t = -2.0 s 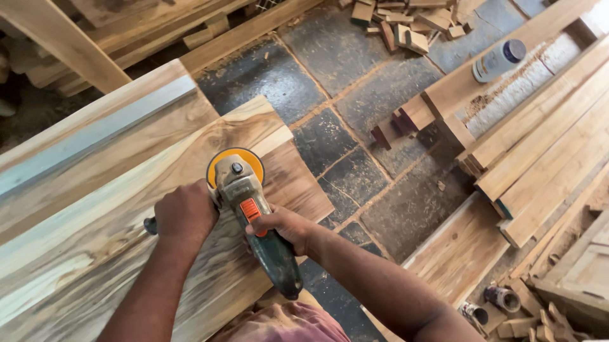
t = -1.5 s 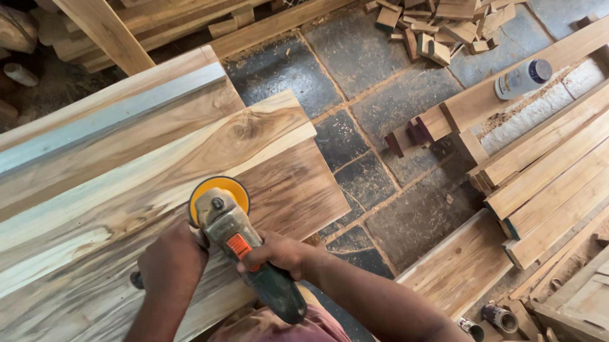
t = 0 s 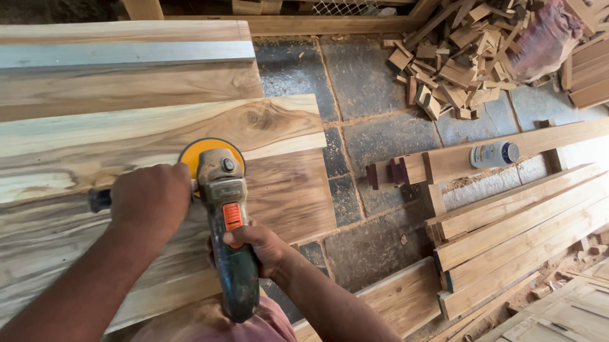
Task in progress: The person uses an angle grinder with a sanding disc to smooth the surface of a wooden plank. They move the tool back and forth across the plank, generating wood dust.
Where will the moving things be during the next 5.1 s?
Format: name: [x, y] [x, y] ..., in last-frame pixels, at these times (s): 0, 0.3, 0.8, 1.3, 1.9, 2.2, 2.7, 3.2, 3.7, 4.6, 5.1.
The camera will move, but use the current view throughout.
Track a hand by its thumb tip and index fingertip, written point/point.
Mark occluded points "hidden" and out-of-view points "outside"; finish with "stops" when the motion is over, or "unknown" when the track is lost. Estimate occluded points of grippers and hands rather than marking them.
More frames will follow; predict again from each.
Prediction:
angle grinder with yellow sanding disc: [231, 212] [194, 221] [136, 245] outside outside outside outside outside outside outside [31, 264]
left hand: [175, 186]/[175, 190] [134, 203]/[133, 204] [73, 235]/[70, 240] outside outside outside outside outside outside outside outside
right hand: [229, 238]/[215, 232] [191, 248]/[182, 237] [131, 277]/[138, 270] outside outside outside outside outside outside outside [25, 296]/[39, 284]

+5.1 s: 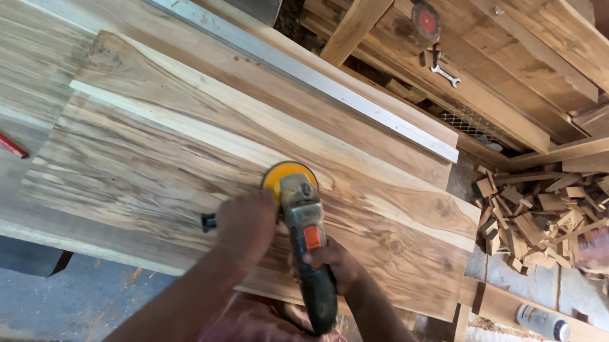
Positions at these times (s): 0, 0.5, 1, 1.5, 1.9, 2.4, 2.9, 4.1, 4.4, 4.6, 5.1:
angle grinder with yellow sanding disc: [310, 235] [230, 218] [149, 192] [226, 223] [256, 237] [312, 253] [176, 229] [194, 250] [226, 251] [264, 258] [205, 239]
left hand: [267, 209]/[265, 207] [176, 203]/[173, 203] [82, 189]/[81, 191] [167, 209]/[168, 209] [202, 223]/[201, 220] [274, 236]/[267, 225] [113, 244]/[97, 220] [135, 263]/[122, 248] [172, 262]/[159, 246] [215, 281]/[202, 246] [147, 259]/[129, 233]
right hand: [310, 258]/[296, 247] [233, 244]/[223, 229] [151, 217]/[153, 210] [229, 245]/[225, 241] [257, 259]/[249, 252] [315, 275]/[298, 263] [186, 251]/[187, 237] [204, 270]/[199, 262] [239, 272]/[231, 262] [272, 278]/[259, 263] [215, 260]/[216, 254]

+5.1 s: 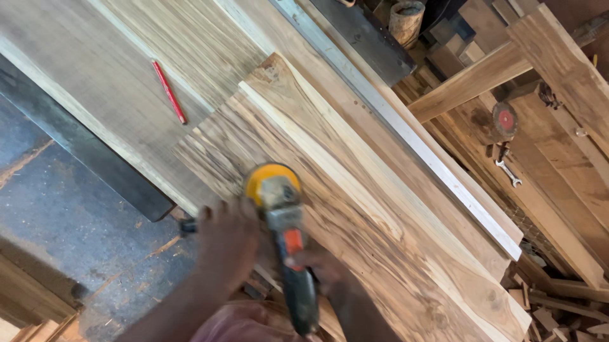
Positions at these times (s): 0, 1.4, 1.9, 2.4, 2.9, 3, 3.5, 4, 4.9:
angle grinder with yellow sanding disc: [291, 237] [346, 214] [379, 258] [405, 300] [294, 237] [281, 224] [365, 283] [412, 303] [425, 318]
left hand: [247, 236]/[241, 208] [311, 189]/[311, 180] [347, 233]/[347, 222] [377, 267]/[374, 254] [267, 215]/[257, 212] [252, 206]/[242, 203] [333, 247]/[329, 246] [379, 268]/[377, 261] [410, 268]/[400, 263]
right hand: [291, 260]/[284, 255] [342, 236]/[329, 224] [376, 280]/[360, 263] [400, 323]/[381, 297] [303, 268]/[287, 257] [293, 255]/[274, 241] [365, 311]/[350, 285] [416, 329]/[398, 306] outside/[410, 313]

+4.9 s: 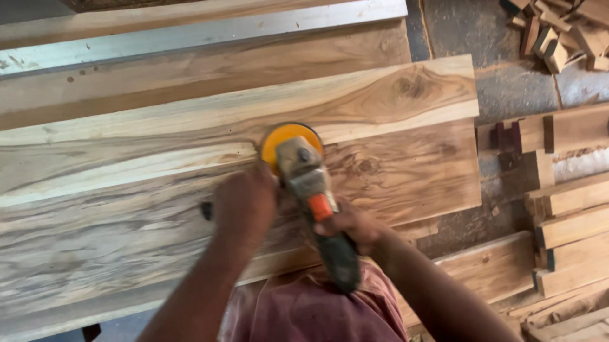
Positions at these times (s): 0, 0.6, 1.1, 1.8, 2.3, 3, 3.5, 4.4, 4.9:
angle grinder with yellow sanding disc: [319, 203] [230, 209] [188, 219] [201, 215] [286, 200] [385, 187] [433, 186] [406, 171] [343, 180]
left hand: [268, 177]/[261, 180] [175, 186]/[174, 188] [134, 204]/[130, 203] [159, 216]/[151, 213] [236, 194]/[230, 193] [333, 179]/[329, 180] [384, 170]/[379, 170] [366, 141]/[362, 140] [297, 155]/[294, 153]
right hand: [322, 231]/[309, 209] [228, 237]/[222, 226] [187, 248]/[180, 234] [232, 284]/[230, 240] [318, 266]/[305, 231] [424, 246]/[401, 221] [459, 246]/[434, 220] [416, 236]/[401, 210] [358, 252]/[343, 227]

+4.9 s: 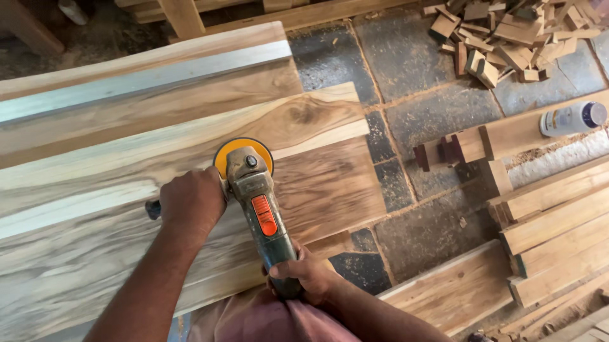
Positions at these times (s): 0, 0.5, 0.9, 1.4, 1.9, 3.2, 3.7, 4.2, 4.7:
angle grinder with yellow sanding disc: [260, 204] [213, 219] [193, 228] [171, 236] [152, 246] [22, 293] outside outside [78, 263]
left hand: [212, 188]/[212, 186] [163, 206]/[165, 205] [144, 215]/[145, 214] [119, 228]/[121, 228] [100, 241]/[100, 241] outside outside outside [20, 284]/[22, 282]
right hand: [275, 272]/[268, 250] [225, 289]/[222, 267] [205, 298]/[202, 272] [184, 306]/[184, 282] [171, 315]/[171, 288] outside/[57, 327] outside [10, 326]/[25, 289] [121, 312]/[132, 297]

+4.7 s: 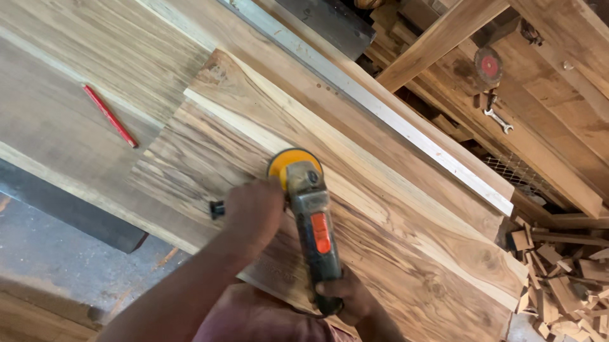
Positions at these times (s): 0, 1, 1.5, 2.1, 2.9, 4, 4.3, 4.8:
angle grinder with yellow sanding disc: [317, 221] [257, 115] [334, 167] [379, 203] [445, 253] [519, 308] [533, 321] [521, 314]
left hand: [274, 198]/[271, 195] [207, 105]/[205, 105] [291, 146]/[287, 144] [338, 177]/[331, 177] [408, 227]/[402, 226] [490, 273]/[481, 273] [509, 282]/[501, 281] [509, 271]/[496, 268]
right hand: [321, 287]/[312, 271] [273, 164]/[274, 139] [350, 221]/[347, 187] [402, 256]/[385, 219] [475, 307]/[451, 267] outside/[513, 322] outside/[525, 336] outside/[514, 332]

